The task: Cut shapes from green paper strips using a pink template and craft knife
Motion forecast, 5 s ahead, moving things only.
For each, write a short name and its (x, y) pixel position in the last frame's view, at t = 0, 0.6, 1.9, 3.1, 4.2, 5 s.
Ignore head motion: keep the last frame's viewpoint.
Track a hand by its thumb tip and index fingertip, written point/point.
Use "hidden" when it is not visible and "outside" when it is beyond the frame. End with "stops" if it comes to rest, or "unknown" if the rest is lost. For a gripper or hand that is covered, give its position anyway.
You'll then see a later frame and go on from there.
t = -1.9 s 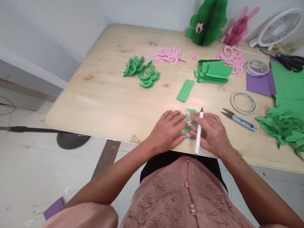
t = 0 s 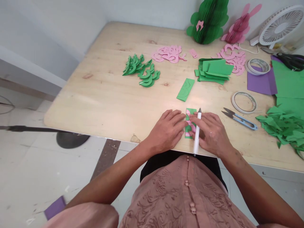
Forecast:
white pen: (197, 132) (197, 132) (197, 134) (198, 133) (212, 113) (217, 105)
right hand: (191, 130)/(186, 120) (191, 130)/(187, 121) (192, 131)/(188, 119) (192, 131)/(187, 118) (194, 109)/(189, 105) (198, 103)/(193, 102)

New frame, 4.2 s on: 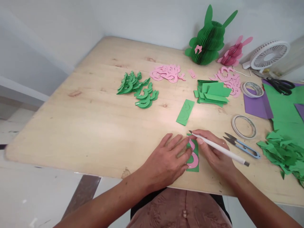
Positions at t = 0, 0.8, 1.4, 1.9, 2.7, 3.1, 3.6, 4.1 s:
white pen: (219, 148) (223, 138) (219, 135) (217, 134) stops
right hand: (197, 140)/(192, 134) (202, 133)/(196, 130) (198, 132)/(198, 136) (196, 132)/(196, 136) (196, 133)/(196, 136) (196, 133)/(196, 137) (197, 134)/(197, 138) (198, 134)/(198, 138)

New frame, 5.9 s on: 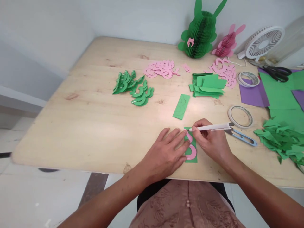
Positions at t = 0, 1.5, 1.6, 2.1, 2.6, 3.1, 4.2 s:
white pen: (211, 127) (214, 135) (214, 136) (214, 136) (215, 137) (214, 137) (216, 140)
right hand: (194, 128)/(194, 131) (197, 132)/(197, 136) (197, 132)/(198, 136) (198, 132)/(197, 136) (197, 133)/(197, 137) (195, 135)/(196, 138) (197, 136)/(196, 139)

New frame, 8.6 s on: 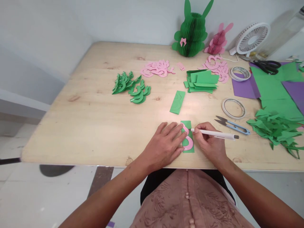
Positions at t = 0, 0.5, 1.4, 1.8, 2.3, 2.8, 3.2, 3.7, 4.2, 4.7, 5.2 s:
white pen: (213, 133) (213, 133) (214, 133) (214, 133) (214, 133) (214, 134) (214, 133) (214, 133) (214, 133) (214, 134) (219, 135)
right hand: (195, 130)/(196, 133) (196, 130)/(196, 133) (196, 130)/(196, 133) (196, 130)/(196, 134) (196, 131)/(196, 134) (196, 131)/(197, 135) (197, 131)/(197, 135) (197, 132)/(197, 136) (197, 132)/(197, 137) (197, 132)/(197, 137) (200, 128)/(196, 125)

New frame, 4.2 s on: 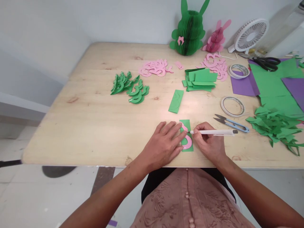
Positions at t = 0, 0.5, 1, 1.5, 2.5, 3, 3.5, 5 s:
white pen: (213, 132) (212, 132) (218, 133) (206, 148) (200, 149) (199, 149) (199, 150) (200, 151)
right hand: (195, 131)/(196, 136) (196, 131)/(195, 136) (199, 126)/(195, 124) (193, 134)/(185, 129) (190, 137)/(184, 129) (190, 137)/(184, 130) (190, 137)/(183, 129) (189, 138)/(183, 133)

